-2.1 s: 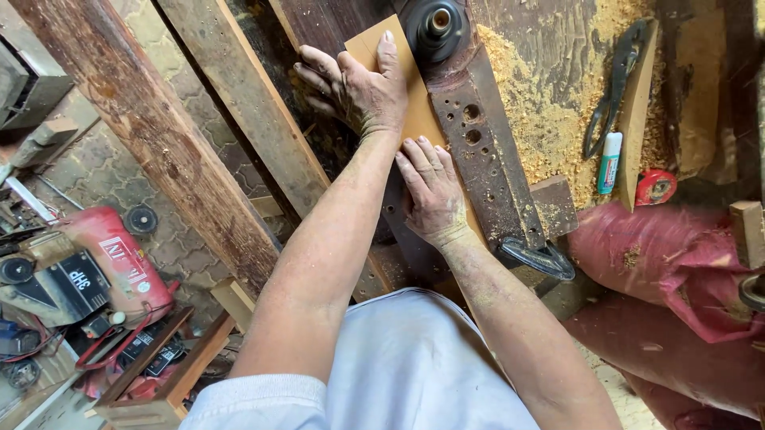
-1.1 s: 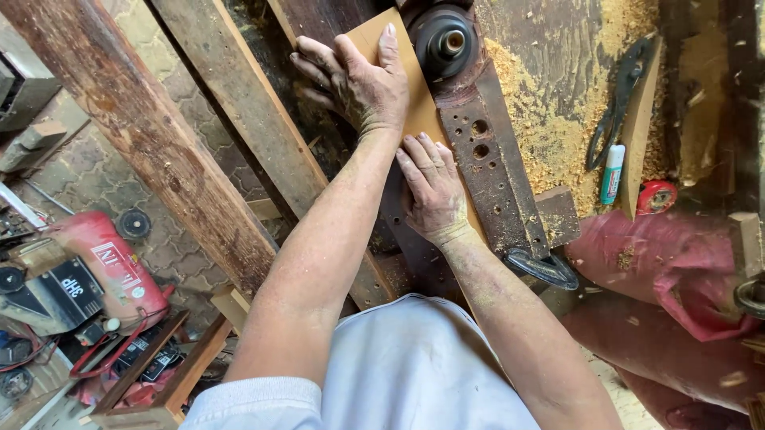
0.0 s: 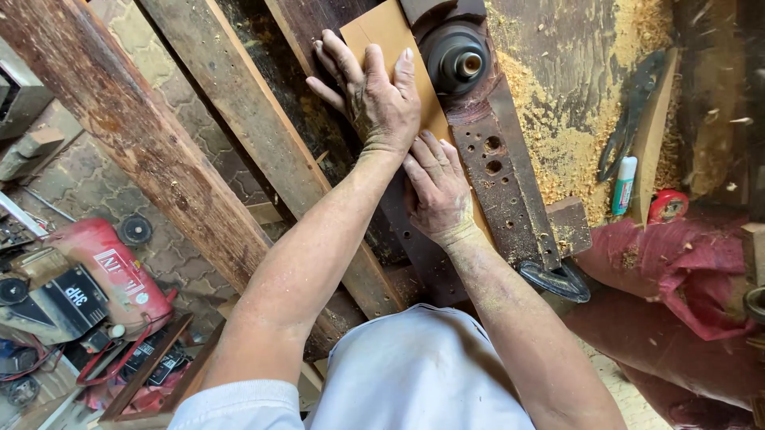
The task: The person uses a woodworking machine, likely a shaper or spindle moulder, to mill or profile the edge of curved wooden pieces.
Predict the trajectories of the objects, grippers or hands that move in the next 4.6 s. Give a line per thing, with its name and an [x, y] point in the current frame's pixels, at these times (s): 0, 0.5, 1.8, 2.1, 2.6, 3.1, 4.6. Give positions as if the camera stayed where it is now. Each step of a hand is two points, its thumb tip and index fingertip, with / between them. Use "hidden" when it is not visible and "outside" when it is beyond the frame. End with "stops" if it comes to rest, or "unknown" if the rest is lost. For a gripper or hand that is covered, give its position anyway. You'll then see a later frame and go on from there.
light brown wooden board: [433, 127] [439, 149] [436, 129] [433, 123] [431, 122] [427, 138] [426, 132]
left hand: [407, 51]/[377, 45] [412, 46]/[387, 44] [420, 64]/[394, 64] [412, 53]/[388, 50] [412, 42]/[389, 37] [401, 27]/[376, 21] [410, 36]/[389, 38]
right hand: [415, 176]/[404, 151] [437, 224]/[422, 194] [423, 188]/[411, 160] [417, 181]/[405, 154] [419, 188]/[406, 161] [448, 243]/[434, 220] [434, 213]/[419, 188]

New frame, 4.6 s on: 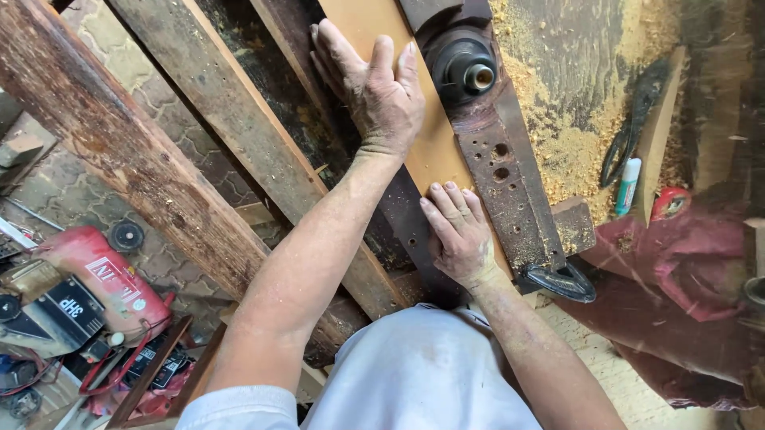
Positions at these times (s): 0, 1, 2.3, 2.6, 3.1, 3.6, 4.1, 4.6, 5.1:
light brown wooden board: [430, 143] [419, 115] [414, 93] [417, 101] [412, 97] [403, 83] [394, 68] [391, 63] [390, 50]
left hand: [412, 46]/[390, 47] [396, 7]/[372, 3] [402, 36]/[386, 49] [406, 37]/[381, 29] [393, 16]/[366, 8] outside outside outside outside
right hand: [440, 223]/[425, 200] [432, 203]/[414, 176] [416, 194]/[395, 158] [410, 185]/[395, 157] [403, 213]/[393, 173] [385, 191]/[382, 151] [382, 177]/[374, 130] [374, 169]/[367, 124] [362, 146]/[356, 98]

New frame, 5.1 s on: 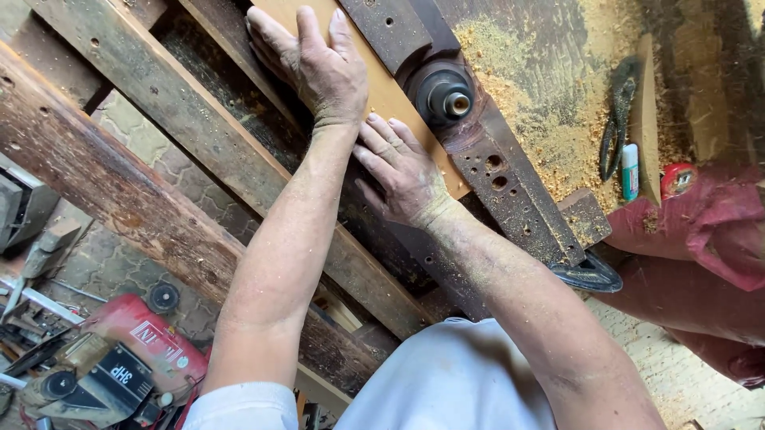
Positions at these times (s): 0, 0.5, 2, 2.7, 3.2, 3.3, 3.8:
light brown wooden board: [374, 93] [370, 81] [355, 57] [349, 45] [343, 37] [341, 38] [333, 27]
left hand: [337, 13]/[300, 0] [326, 1]/outside outside outside outside outside outside
right hand: [364, 181]/[352, 141] [356, 173]/[344, 134] [333, 146]/[324, 107] [321, 132]/[314, 91] [315, 131]/[310, 88] [314, 130]/[308, 88] [314, 110]/[306, 83]

